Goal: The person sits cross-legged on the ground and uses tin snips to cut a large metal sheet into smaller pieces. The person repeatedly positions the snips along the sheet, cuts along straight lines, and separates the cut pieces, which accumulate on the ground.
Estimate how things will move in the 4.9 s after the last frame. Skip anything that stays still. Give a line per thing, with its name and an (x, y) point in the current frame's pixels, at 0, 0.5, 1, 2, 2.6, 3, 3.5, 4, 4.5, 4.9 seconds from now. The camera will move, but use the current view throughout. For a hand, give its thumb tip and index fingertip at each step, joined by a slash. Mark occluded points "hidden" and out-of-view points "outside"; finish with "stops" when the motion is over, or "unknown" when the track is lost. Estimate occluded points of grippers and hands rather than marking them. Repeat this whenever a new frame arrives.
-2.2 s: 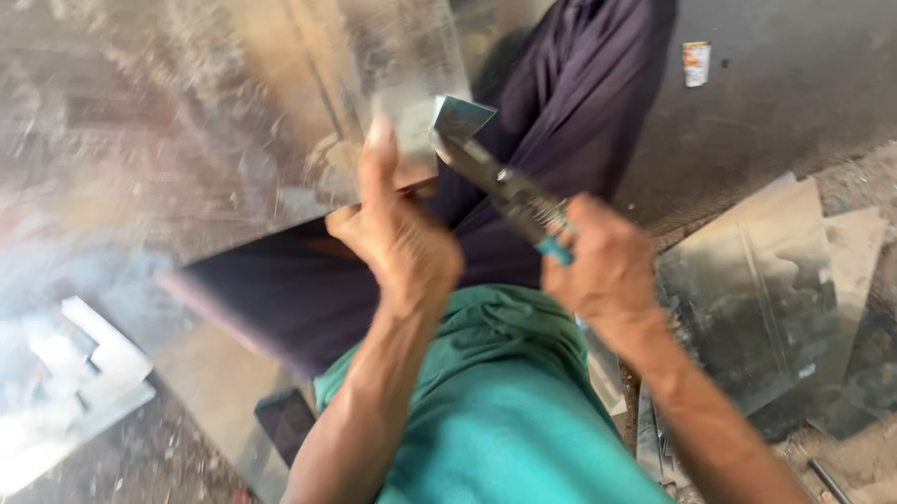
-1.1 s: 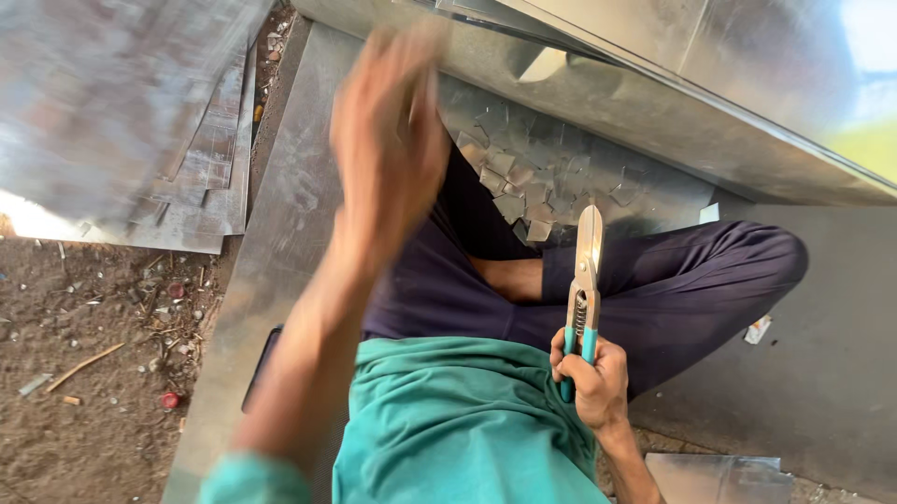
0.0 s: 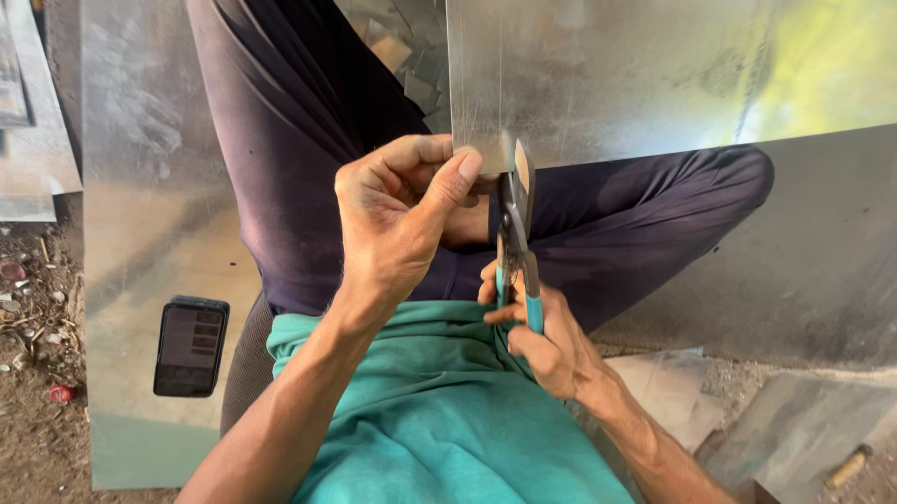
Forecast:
tin snips with teal handles: (516, 245) (520, 229) (587, 262) (560, 229) (524, 266) (485, 242) (493, 236) (585, 265) (582, 237) (601, 260)
shiny metal sheet with slot: (659, 77) (653, 84) (413, 56) (407, 70) (561, 82) (597, 94) (595, 94) (432, 71) (434, 87) (406, 54)
left hand: (465, 163)/(468, 152) (461, 147)/(462, 149) (534, 151)/(537, 158) (573, 145)/(555, 137) (337, 154)/(355, 164) (421, 179)/(420, 163) (425, 98)/(412, 129) (599, 160)/(588, 146) (611, 174)/(600, 160) (657, 176)/(630, 152)
right hand: (519, 335)/(486, 282) (521, 311)/(514, 304) (574, 356)/(543, 304) (584, 292)/(582, 288) (526, 343)/(510, 333) (493, 345)/(459, 291) (502, 320)/(493, 321) (557, 353)/(538, 299) (553, 315)/(540, 299) (592, 317)/(589, 311)

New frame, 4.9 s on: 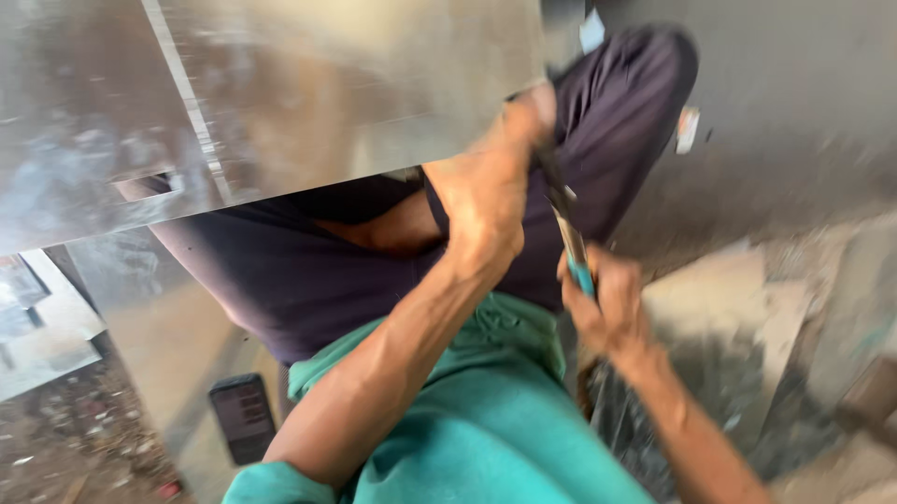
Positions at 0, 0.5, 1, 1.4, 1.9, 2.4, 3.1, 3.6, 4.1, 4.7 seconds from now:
tin snips with teal handles: (563, 217) (515, 224) (398, 232) (398, 210) (456, 232) (501, 201) (515, 206) (501, 218) (413, 224) (423, 216)
shiny metal sheet with slot: (266, 95) (167, 88) (40, 128) outside (70, 88) (267, 47) (206, 84) (171, 120) (150, 115) (175, 121)
left hand: (544, 118)/(512, 101) outside (243, 189)/(261, 175) (261, 193)/(271, 179) (157, 82)/(229, 159) (470, 109)/(463, 99) (420, 135)/(411, 129) outside (293, 180)/(298, 166) (232, 71)/(249, 133)
right hand: (569, 280)/(568, 274) (524, 302)/(521, 307) (436, 334)/(395, 293) (436, 307)/(411, 282) (499, 305)/(470, 284) (495, 298)/(471, 247) (541, 264)/(540, 262) (518, 294)/(507, 296) (441, 331)/(406, 283) (450, 298)/(449, 303)

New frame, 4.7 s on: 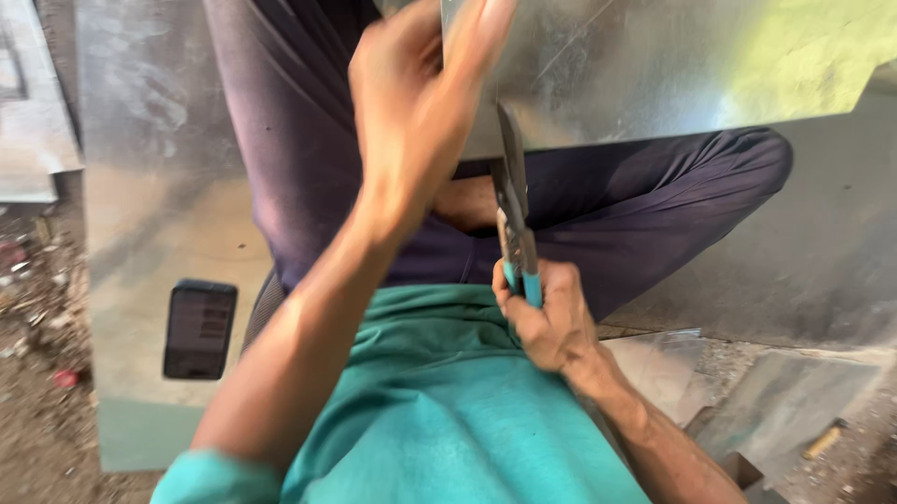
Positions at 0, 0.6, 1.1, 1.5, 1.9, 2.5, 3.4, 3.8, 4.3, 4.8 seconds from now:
tin snips with teal handles: (514, 210) (579, 234) (591, 217) (557, 239) (588, 212) (547, 205) (521, 233) (500, 197) (512, 201) (587, 262)
shiny metal sheet with slot: (659, 70) (703, 76) (745, 76) outside outside hidden hidden hidden hidden hidden
stained metal sheet with slot: hidden hidden hidden hidden outside outside outside (673, 23) (690, 43) (403, 29)
left hand: outside/(451, 62) (658, 138)/(636, 119) (650, 157)/(632, 133) (644, 162)/(612, 115) (190, 94)/(211, 80) outside (455, 99)/(451, 84) (465, 104)/(461, 95) outside/(483, 22) (593, 170)/(584, 158)
right hand: (514, 298)/(509, 302) (543, 315)/(534, 266) (558, 286)/(553, 284) (555, 294)/(550, 289) (547, 289)/(534, 279) (529, 286)/(515, 272) (531, 329)/(498, 286) (498, 306)/(466, 242) (505, 280)/(502, 288) (552, 333)/(538, 278)

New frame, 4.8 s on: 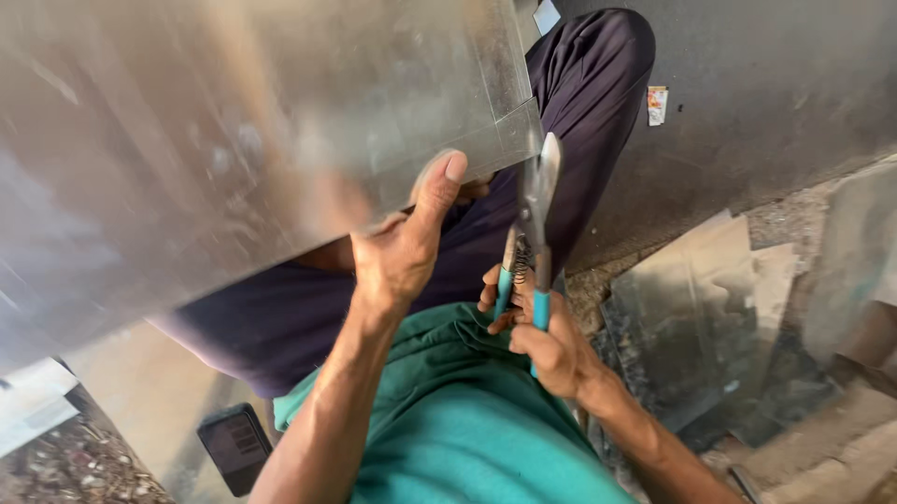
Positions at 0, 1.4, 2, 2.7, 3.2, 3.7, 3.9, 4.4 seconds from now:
tin snips with teal handles: (530, 245) (496, 239) (399, 241) (476, 245) (514, 201) (513, 196) (548, 226) (510, 208)
stained metal sheet with slot: (245, 133) (145, 149) (483, 24) (374, 69) (255, 104) (227, 94) (207, 103) (174, 93)
left hand: (448, 172)/(443, 160) outside/(1, 243) (276, 219)/(281, 199) (268, 89)/(287, 92) (482, 126)/(472, 112) (471, 66)/(459, 67) (517, 120)/(502, 105) outside
right hand: (520, 335)/(488, 283) (514, 307)/(510, 308) (434, 347)/(394, 302) (505, 319)/(477, 292) (504, 303)/(478, 246) (541, 253)/(539, 244) (546, 276)/(533, 268) (523, 286)/(516, 292)

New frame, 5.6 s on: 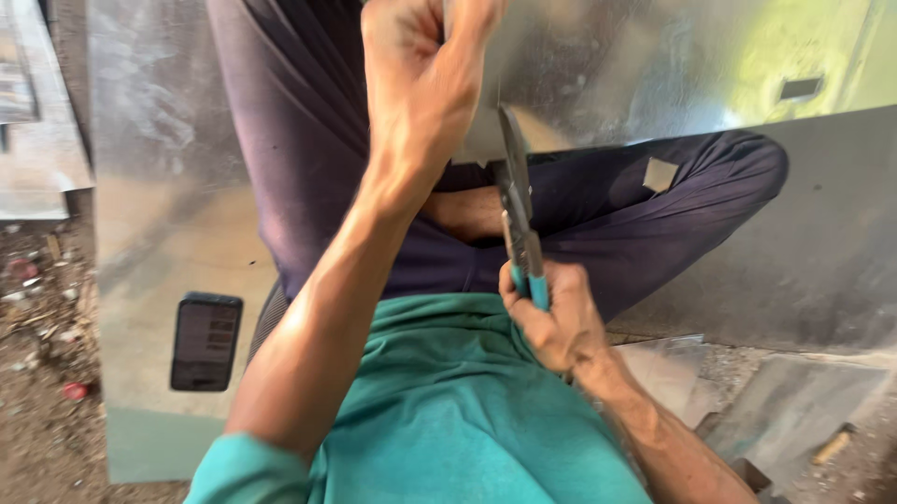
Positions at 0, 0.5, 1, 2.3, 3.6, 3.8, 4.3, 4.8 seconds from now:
tin snips with teal handles: (517, 217) (590, 265) (591, 250) (568, 253) (559, 239) (566, 253) (583, 301) (593, 261)
stained metal sheet with slot: (673, 67) (422, 29) (446, 45) (542, 0) (699, 110) (692, 123) (516, 58) (477, 33)
left hand: outside/(458, 62) (566, 155)/(553, 151) (619, 179)/(602, 145) (504, 135)/(482, 139) (562, 127)/(549, 141) (620, 44)/(561, 113) (640, 225)/(628, 215) (625, 209)/(608, 199)
right hand: (521, 301)/(514, 301) (566, 346)/(548, 284) (556, 331)/(548, 271) (546, 315)/(539, 315) (557, 313)/(546, 308) (576, 328)/(562, 314) (548, 354)/(536, 301) (558, 324)/(546, 301)

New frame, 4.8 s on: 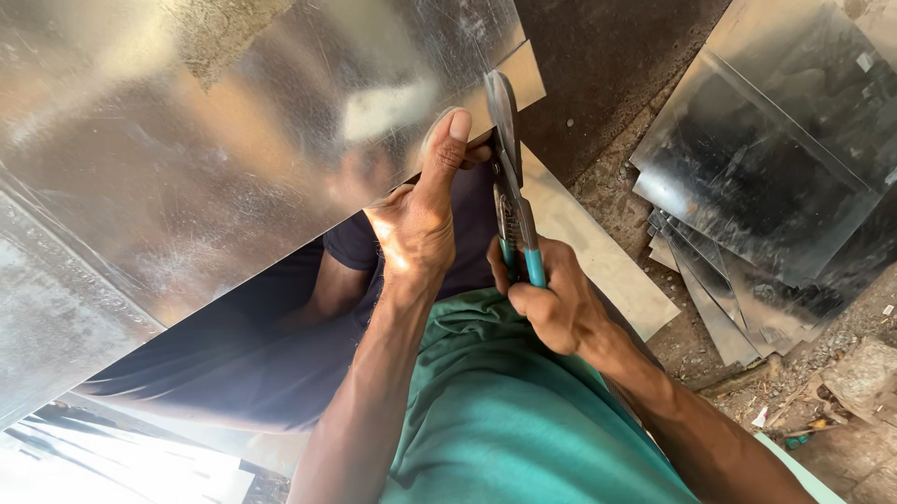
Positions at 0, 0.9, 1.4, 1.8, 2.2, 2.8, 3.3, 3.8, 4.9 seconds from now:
tin snips with teal handles: (510, 189) (402, 177) (350, 171) (365, 225) (353, 269) (372, 236) (395, 259) (311, 319) (305, 282)
stained metal sheet with slot: (224, 147) outside outside outside outside outside outside outside hidden
left hand: (460, 139)/(459, 126) (228, 314)/(224, 304) outside outside outside/(2, 386) outside outside/(28, 436) (128, 426)/(126, 386) outside/(60, 406)

